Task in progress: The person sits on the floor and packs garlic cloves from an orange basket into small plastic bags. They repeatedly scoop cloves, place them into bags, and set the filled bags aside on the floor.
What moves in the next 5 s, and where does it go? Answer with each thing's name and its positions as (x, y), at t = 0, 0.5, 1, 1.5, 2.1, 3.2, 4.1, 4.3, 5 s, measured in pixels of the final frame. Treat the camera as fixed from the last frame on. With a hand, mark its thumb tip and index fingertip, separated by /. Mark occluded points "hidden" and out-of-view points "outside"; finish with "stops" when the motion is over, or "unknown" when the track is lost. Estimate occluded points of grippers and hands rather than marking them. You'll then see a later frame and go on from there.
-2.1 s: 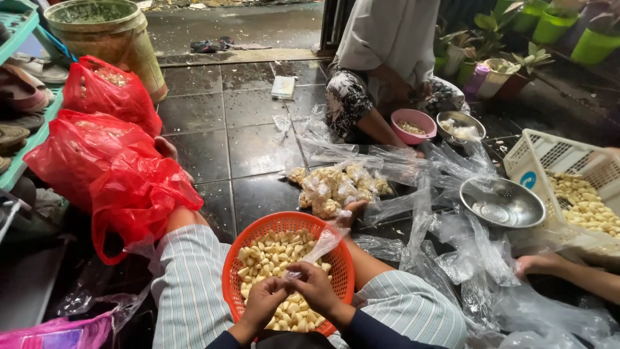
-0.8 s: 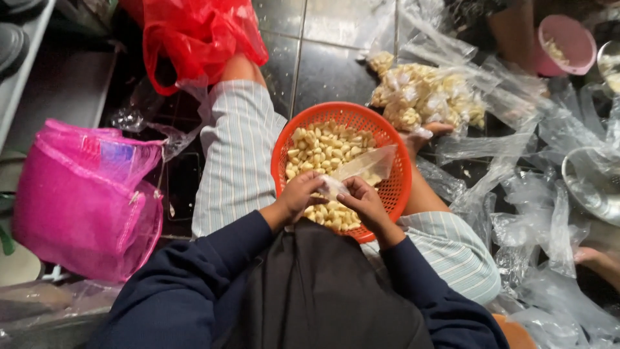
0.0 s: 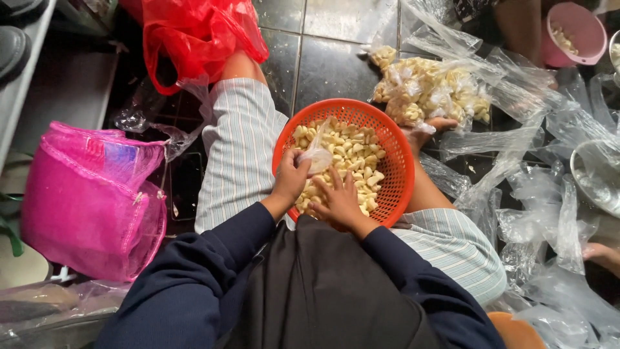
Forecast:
small clear plastic bag: (316, 153) (326, 156) (317, 161) (316, 155) (333, 160) (319, 159) (318, 160) (318, 156) (322, 161)
left hand: (310, 160)/(306, 155) (325, 181)/(317, 172) (330, 174)/(330, 173) (330, 175)/(327, 172) (331, 184)/(331, 176) (331, 181)/(321, 177) (316, 163)/(314, 159) (313, 155)/(310, 152) (323, 165)/(320, 160)
right hand: (309, 206)/(315, 181) (335, 198)/(339, 189) (333, 188)/(331, 177) (330, 184)/(337, 167) (334, 184)/(344, 175) (342, 180)/(344, 169) (331, 210)/(355, 196) (329, 214)/(352, 194) (344, 186)/(348, 179)

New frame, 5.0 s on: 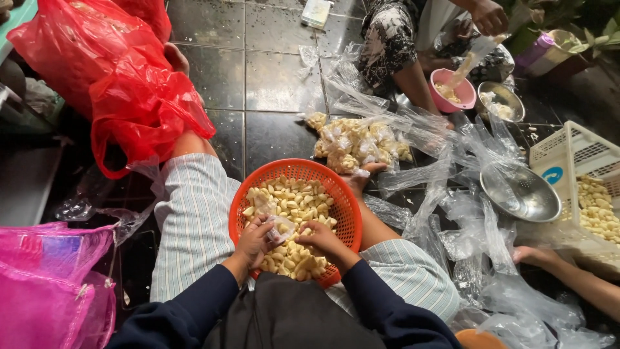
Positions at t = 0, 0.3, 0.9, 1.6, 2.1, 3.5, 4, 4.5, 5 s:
small clear plastic bag: (272, 219) (281, 226) (279, 229) (280, 232) (287, 230) (283, 225) (284, 225) (291, 219) (295, 220)
left hand: (273, 223)/(271, 219) (284, 224)/(283, 223) (278, 225)/(277, 223) (276, 227)/(277, 222) (276, 227)/(275, 221) (275, 225)/(272, 217) (274, 223)/(272, 219) (277, 219)/(277, 213) (286, 206)/(289, 199)
right hand: (295, 239)/(298, 232) (287, 233)/(289, 219) (284, 237)/(278, 223) (297, 229)/(291, 219) (304, 230)/(305, 220) (299, 255)/(294, 241) (297, 216)/(293, 209) (298, 212)/(302, 202) (288, 236)/(300, 195)

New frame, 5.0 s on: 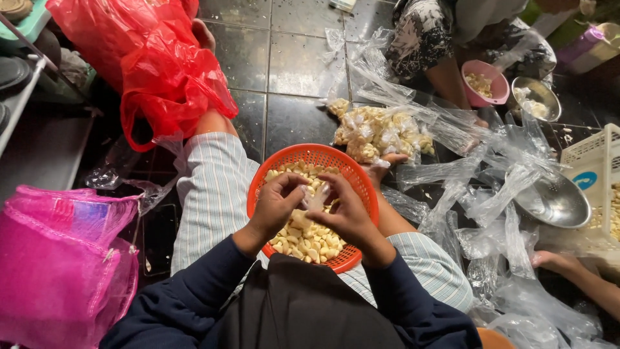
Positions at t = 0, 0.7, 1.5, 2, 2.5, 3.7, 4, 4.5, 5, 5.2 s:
small clear plastic bag: (312, 202) (314, 218) (330, 195) (306, 228) (318, 200) (303, 212) (304, 233) (299, 238) stops
left hand: (304, 187)/(308, 180) (319, 225)/(313, 232) (316, 191)/(318, 187) (308, 212)/(312, 204) (307, 216)/(309, 215) (299, 209)/(304, 192) (304, 211)/(307, 227) (301, 212)/(300, 226) (303, 214)/(294, 230) (305, 215)/(295, 230)
right hand: (304, 216)/(319, 177) (360, 187)/(376, 173) (312, 226)/(310, 225) (312, 212)/(313, 206) (306, 221)/(309, 217) (297, 222)/(300, 221) (304, 217)/(307, 217) (295, 228)/(300, 217) (296, 230)/(299, 235) (298, 229)/(302, 242)

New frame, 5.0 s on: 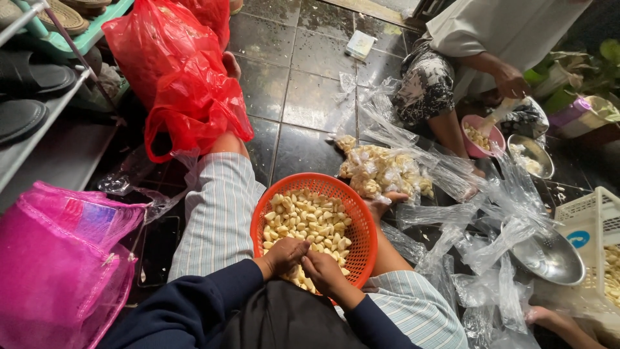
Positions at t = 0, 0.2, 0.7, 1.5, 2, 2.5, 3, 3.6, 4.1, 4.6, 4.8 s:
small clear plastic bag: (300, 271) (301, 270) (302, 268) (298, 268) (297, 267) (301, 267) (376, 185) (372, 182) stops
small clear plastic bag: (403, 243) (403, 243) (403, 243) (403, 243) (403, 243) (403, 243) (403, 243) (405, 236) (422, 220) (487, 249) (430, 222)
left hand: (310, 242)/(299, 257) (312, 244)/(300, 257) (311, 240)/(319, 241) (313, 242)/(303, 251) (310, 235)/(305, 245) (314, 236)/(313, 242) (311, 233)/(311, 220) (307, 240)/(308, 232) (309, 240)/(311, 233) (310, 238)/(313, 232) (315, 232)/(317, 226)
right hand: (303, 258)/(304, 263) (304, 257)/(307, 270) (308, 253)/(311, 269) (306, 255)/(309, 270) (302, 247)/(301, 258) (309, 247)/(310, 262) (402, 192)/(401, 193) (416, 247)/(413, 248) (436, 225)/(439, 219) (504, 257)/(514, 257) (404, 227)/(409, 226)

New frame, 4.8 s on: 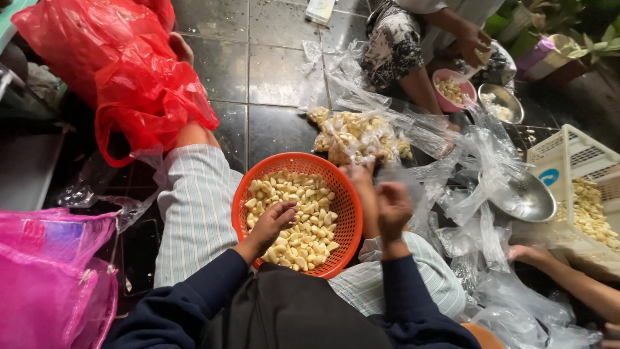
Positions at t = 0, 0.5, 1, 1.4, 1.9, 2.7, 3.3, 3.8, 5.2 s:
small clear plastic bag: (402, 184) (307, 191) (303, 199) (296, 197) (296, 195) (298, 196) (275, 192) (283, 198) (281, 199)
left hand: (293, 211)/(295, 204) (294, 220)/(286, 225) (286, 218)/(284, 216) (292, 219)/(292, 225) (295, 226)/(293, 226) (281, 212)/(278, 212) (264, 200)/(263, 203) (272, 205)/(268, 209) (293, 222)/(285, 219)
right hand: (380, 192)/(385, 190) (285, 235)/(296, 222) (302, 226)/(299, 218) (307, 228)/(303, 224) (304, 223)/(305, 222) (299, 222)/(305, 208) (316, 206)/(326, 204) (306, 204)/(325, 208) (291, 222)/(299, 207)

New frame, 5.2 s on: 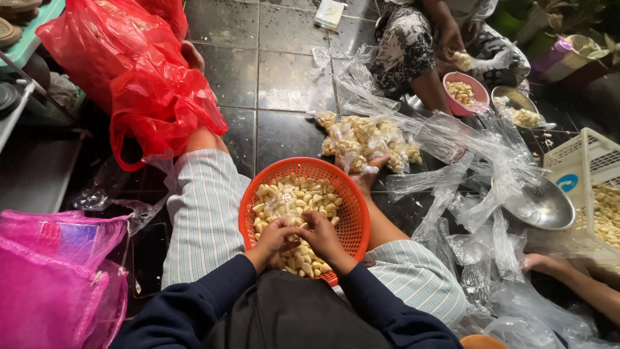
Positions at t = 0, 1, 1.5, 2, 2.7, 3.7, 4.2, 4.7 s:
small clear plastic bag: (285, 207) (301, 214) (306, 217) (302, 221) (300, 220) (302, 224) (301, 232) (304, 229)
left hand: (297, 229)/(289, 226) (293, 234)/(287, 228) (294, 232)/(291, 223) (288, 226)/(283, 216) (286, 223)/(282, 212) (295, 226)/(294, 222) (292, 225)/(289, 219) (291, 227)/(285, 211)
right hand: (295, 230)/(303, 214) (297, 228)/(303, 218) (299, 230)/(302, 217) (307, 246)/(317, 239) (293, 267)/(295, 254) (302, 227)/(309, 210) (309, 223)/(314, 214) (306, 280)/(313, 249)

